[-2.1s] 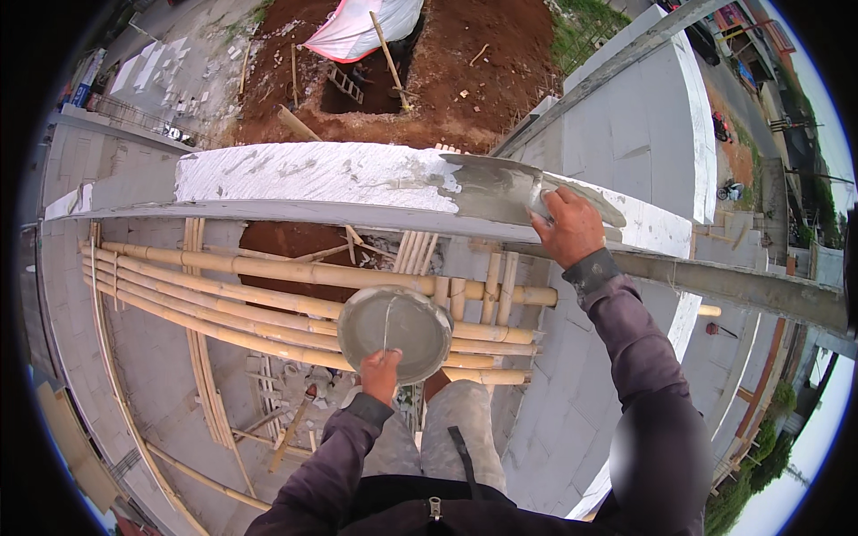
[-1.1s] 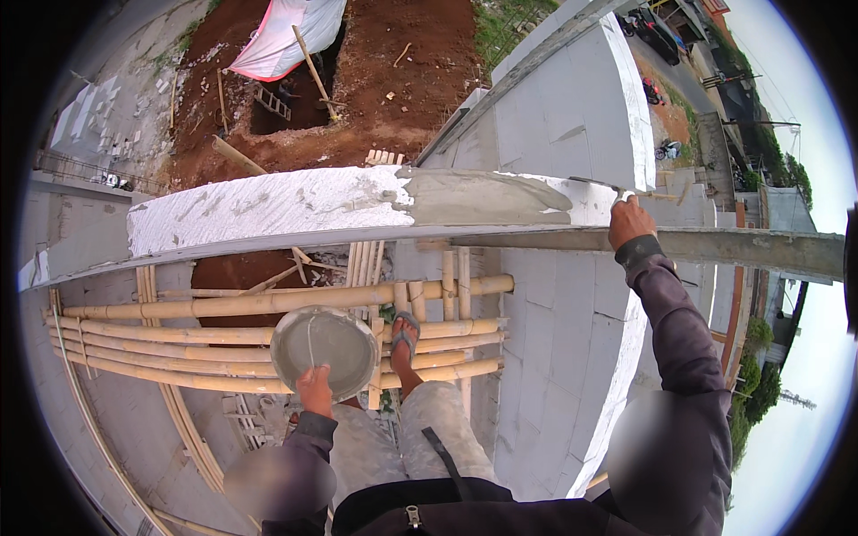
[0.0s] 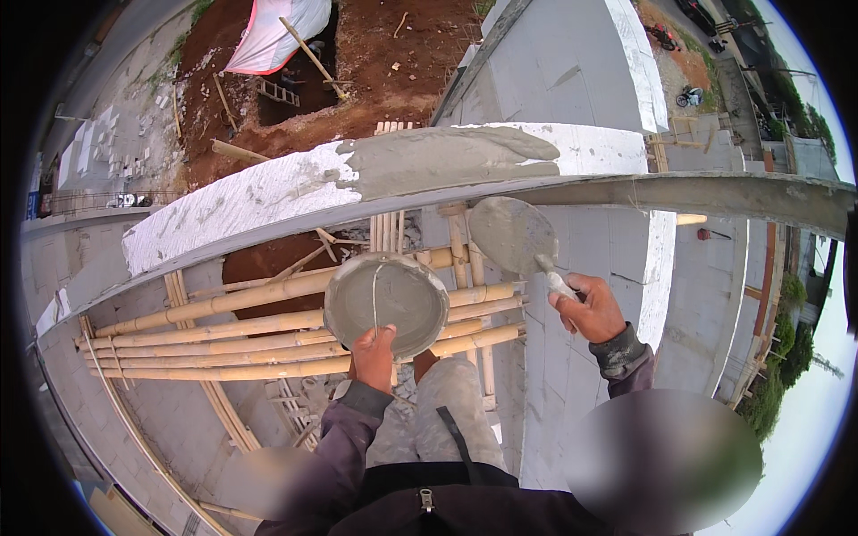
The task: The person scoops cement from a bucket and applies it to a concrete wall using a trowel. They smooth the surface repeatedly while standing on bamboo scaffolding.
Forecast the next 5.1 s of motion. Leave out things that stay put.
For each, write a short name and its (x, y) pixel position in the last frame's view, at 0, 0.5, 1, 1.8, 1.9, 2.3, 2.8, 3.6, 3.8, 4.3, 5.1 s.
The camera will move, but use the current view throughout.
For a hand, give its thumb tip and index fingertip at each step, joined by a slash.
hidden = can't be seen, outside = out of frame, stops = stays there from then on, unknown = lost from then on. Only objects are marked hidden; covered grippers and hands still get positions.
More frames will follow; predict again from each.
round bucket of cement: (386, 306) (377, 317) (374, 319) (361, 320) (358, 322) (351, 322) (345, 320) (325, 332) stops
oval metal trowel: (519, 240) (548, 137) (540, 138) (566, 134) (561, 136) (623, 123) (462, 130) (444, 107) (350, 104) (533, 156) (596, 165)
left hand: (389, 325)/(392, 340) (379, 333)/(380, 346) (374, 337)/(374, 348) (362, 336)/(363, 349) (360, 336)/(360, 349) (350, 337)/(351, 350) (344, 335)/(346, 346) (326, 345)/(328, 358) (321, 347)/(323, 360) (315, 343)/(319, 347) (315, 341)/(320, 347)
right hand: (552, 297)/(558, 302) (573, 203)/(584, 193) (574, 189)/(586, 182) (604, 192)/(607, 182) (600, 190)/(601, 184) (633, 160)/(632, 162) (499, 174)/(504, 168) (483, 105)/(490, 100) (410, 111)/(427, 106) (563, 187)/(562, 210) (606, 191)/(611, 205)

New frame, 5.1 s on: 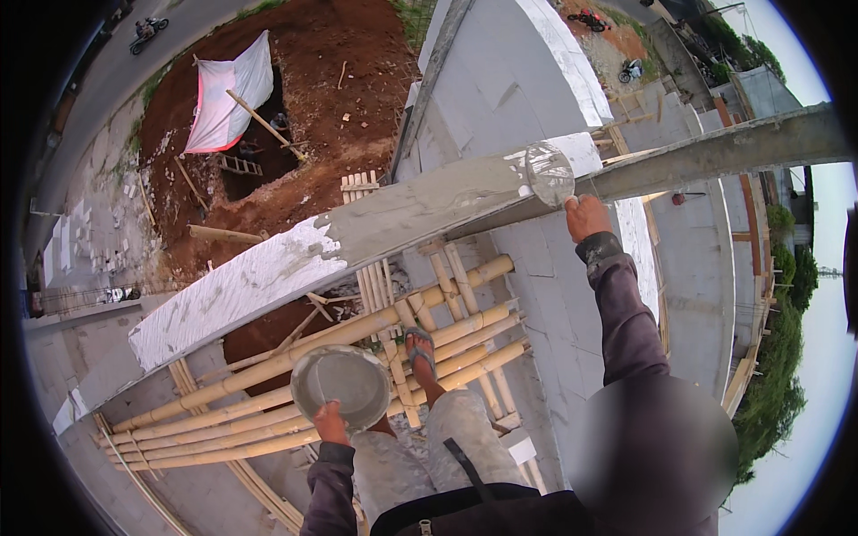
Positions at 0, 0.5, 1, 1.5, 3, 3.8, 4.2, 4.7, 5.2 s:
round bucket of cement: (341, 387) (362, 381) (362, 375) (342, 387) (382, 363) (409, 348) (409, 342) (385, 365) (387, 366)
oval metal trowel: (551, 177) (511, 194) (433, 229) (506, 176) (570, 230) (434, 353) (564, 184) (564, 164) (569, 164)
left hand: (333, 401)/(340, 406) (355, 394)/(358, 398) (353, 388)/(357, 397) (334, 402)/(341, 406) (371, 380)/(374, 389) (421, 370)/(426, 385) (412, 361)/(416, 368) (386, 379)/(389, 387) (385, 382)/(389, 390)
right hand: (566, 198)/(574, 209) (544, 218)/(545, 238) (470, 266)/(485, 269) (539, 204)/(543, 216) (568, 279)/(560, 283) (461, 371)/(467, 368) (593, 242)/(601, 239) (585, 198)/(583, 213) (580, 184)/(580, 203)

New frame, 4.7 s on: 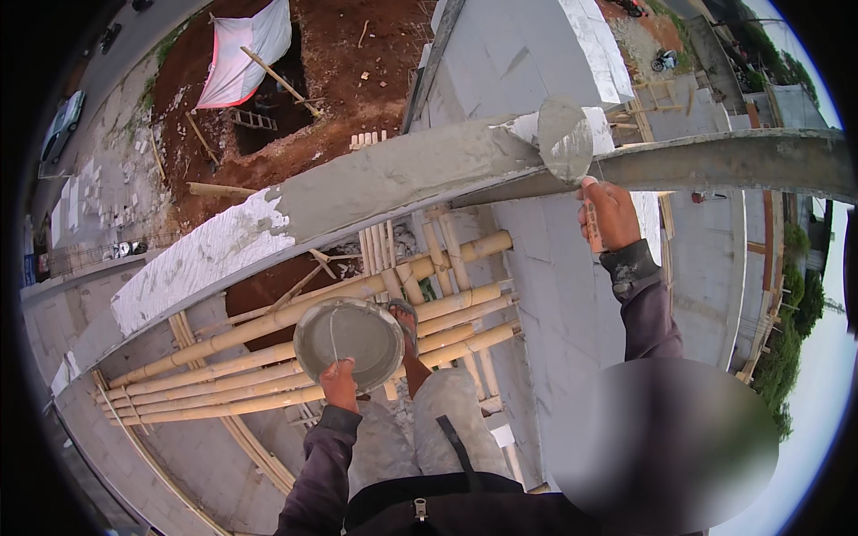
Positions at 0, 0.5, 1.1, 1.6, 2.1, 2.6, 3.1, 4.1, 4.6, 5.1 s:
round bucket of cement: (349, 344) (351, 345) (356, 345) (356, 348) (356, 346) (342, 357) (318, 370) (278, 365) (256, 390) (249, 444)
oval metal trowel: (566, 141) (573, 141) (571, 147) (587, 121) (574, 104) (277, 183) (570, 206) (312, 270) (313, 353) (382, 314)
left hand: (349, 359)/(350, 368) (347, 362)/(350, 370) (353, 361)/(355, 371) (352, 362)/(353, 373) (353, 363)/(354, 371) (342, 372)/(346, 380) (306, 383)/(314, 388) (263, 381)/(269, 387) (234, 405)/(240, 410) (235, 468)/(239, 462)
right hand: (586, 184)/(583, 202) (583, 167)/(582, 190) (589, 182)/(583, 201) (597, 142)/(593, 162) (609, 131)/(607, 129) (311, 223)/(313, 219) (551, 236)/(540, 244) (309, 312)/(320, 313) (330, 399)/(341, 392) (401, 372)/(409, 383)

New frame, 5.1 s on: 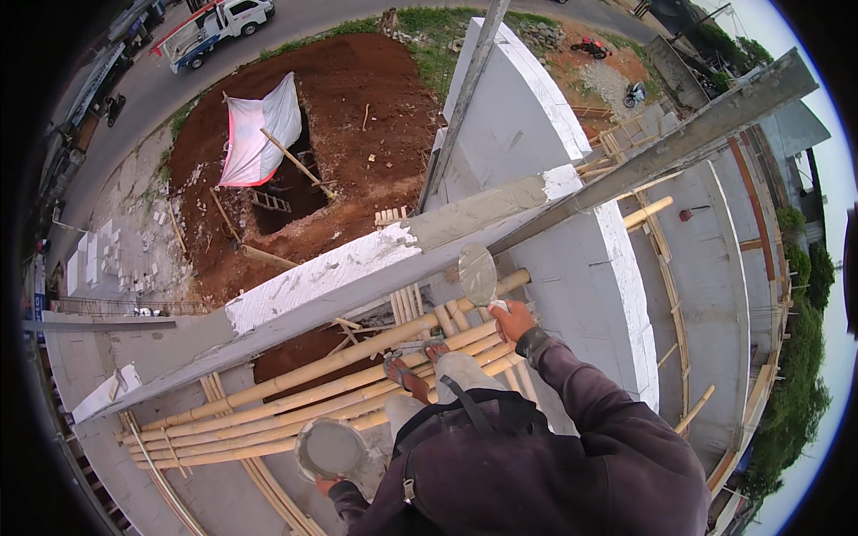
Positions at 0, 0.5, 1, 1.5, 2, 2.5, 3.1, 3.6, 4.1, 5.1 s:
round bucket of cement: (331, 450) (371, 467) (412, 481) (452, 491) (389, 497) (368, 502) (341, 519) (291, 516) (166, 510) (107, 446)
oval metal trowel: (479, 277) (420, 326) (341, 387) (259, 448) (243, 332) (201, 333) (182, 356) (146, 375) (114, 444) (96, 404)
left hand: (315, 474)/(319, 469) (400, 522)/(396, 525) (488, 510)/(484, 517) (474, 503)/(471, 512) (411, 509)/(406, 518) (382, 522)/(387, 522) outside/(361, 535) (297, 532)/(303, 532) (168, 517)/(172, 518) (107, 452)/(109, 458)
right hand: (492, 308)/(495, 318) (365, 501)/(352, 491) outside (280, 424)/(281, 406) (267, 327)/(276, 320) (218, 335)/(227, 332) (196, 361)/(200, 360) (155, 382)/(159, 382) (119, 443)/(120, 437) (105, 423)/(105, 416)

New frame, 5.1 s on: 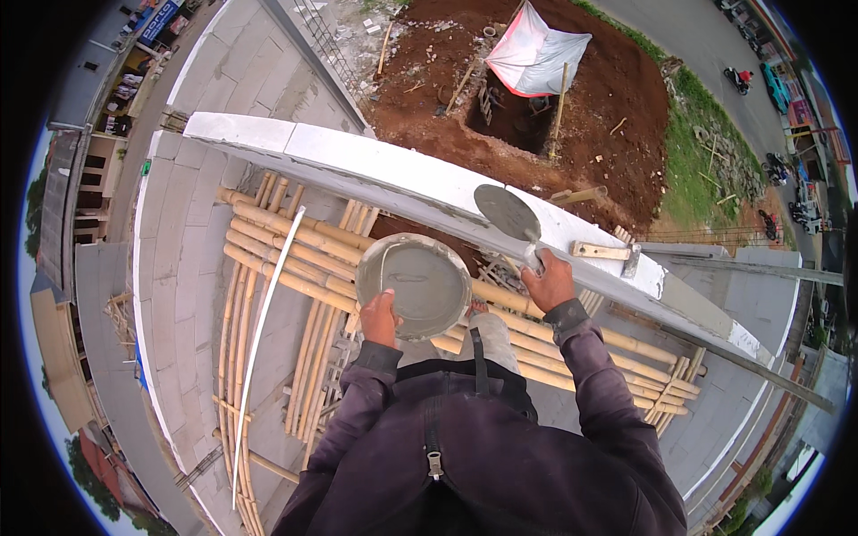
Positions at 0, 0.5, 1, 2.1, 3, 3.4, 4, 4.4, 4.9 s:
round bucket of cement: (413, 285) (317, 298) (298, 306) (375, 259) (313, 257) (285, 251) (268, 248) (274, 248) (270, 259)
oval metal trowel: (511, 216) (513, 200) (538, 223) (398, 257) (500, 197) (524, 230) (530, 209) (498, 186) (499, 149)
left hand: (387, 289)/(389, 309) (292, 302)/(296, 312) (266, 311)/(269, 319) (371, 257)/(374, 268) (281, 250)/(281, 262) (253, 246)/(250, 255) (238, 242)/(236, 248) (243, 245)/(242, 252) (243, 259)/(241, 266)
right hand: (528, 271)/(538, 260) (503, 244)/(515, 245) (528, 242)/(516, 250) (415, 283)/(424, 283) (488, 231)/(495, 239) (508, 244)/(498, 251) (517, 219)/(507, 232) (509, 194)/(502, 207) (479, 169)/(491, 177)

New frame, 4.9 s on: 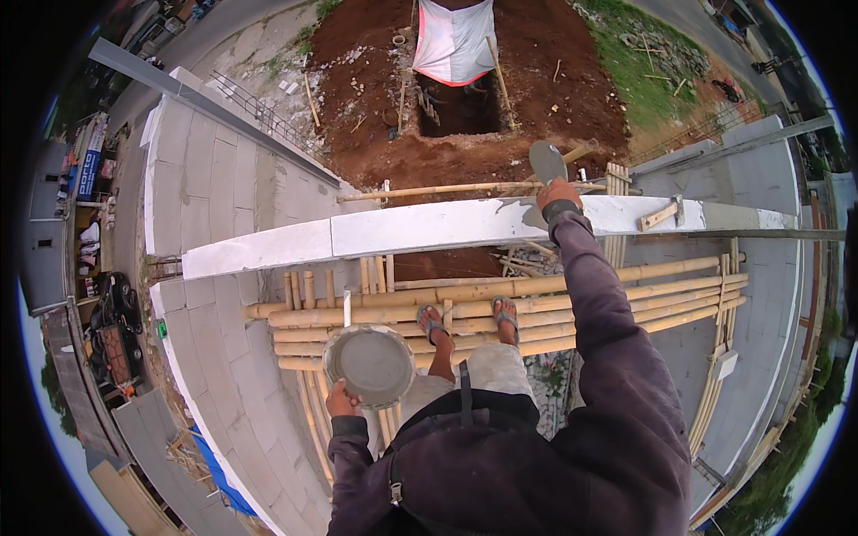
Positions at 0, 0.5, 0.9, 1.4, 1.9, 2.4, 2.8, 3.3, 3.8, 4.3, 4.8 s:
round bucket of cement: (369, 366) (359, 376) (358, 372) (359, 364) (358, 364) (352, 365) (349, 369) (352, 371) (349, 374) (335, 369) (329, 364)
oval metal trowel: (548, 165) (563, 194) (561, 202) (595, 206) (511, 236) (498, 251) (494, 263) (571, 222) (550, 226) (481, 262) (512, 257)
left hand: (340, 380)/(343, 388) (331, 390)/(336, 397) (329, 381)/(331, 390) (327, 376)/(329, 385) (324, 371)/(324, 379) (316, 373)/(316, 382) (314, 374)/(314, 382) (317, 379)/(321, 387) (314, 386)/(319, 390) (298, 385)/(303, 392) (296, 371)/(297, 379)
right hand: (541, 191)/(551, 193) (566, 219)/(566, 219) (575, 220)/(568, 231) (598, 223)/(601, 232) (521, 265)/(525, 272) (501, 286)/(496, 292) (502, 289)/(488, 295) (572, 251)/(577, 255) (543, 256)/(544, 263) (487, 302)/(492, 299) (506, 294)/(512, 294)

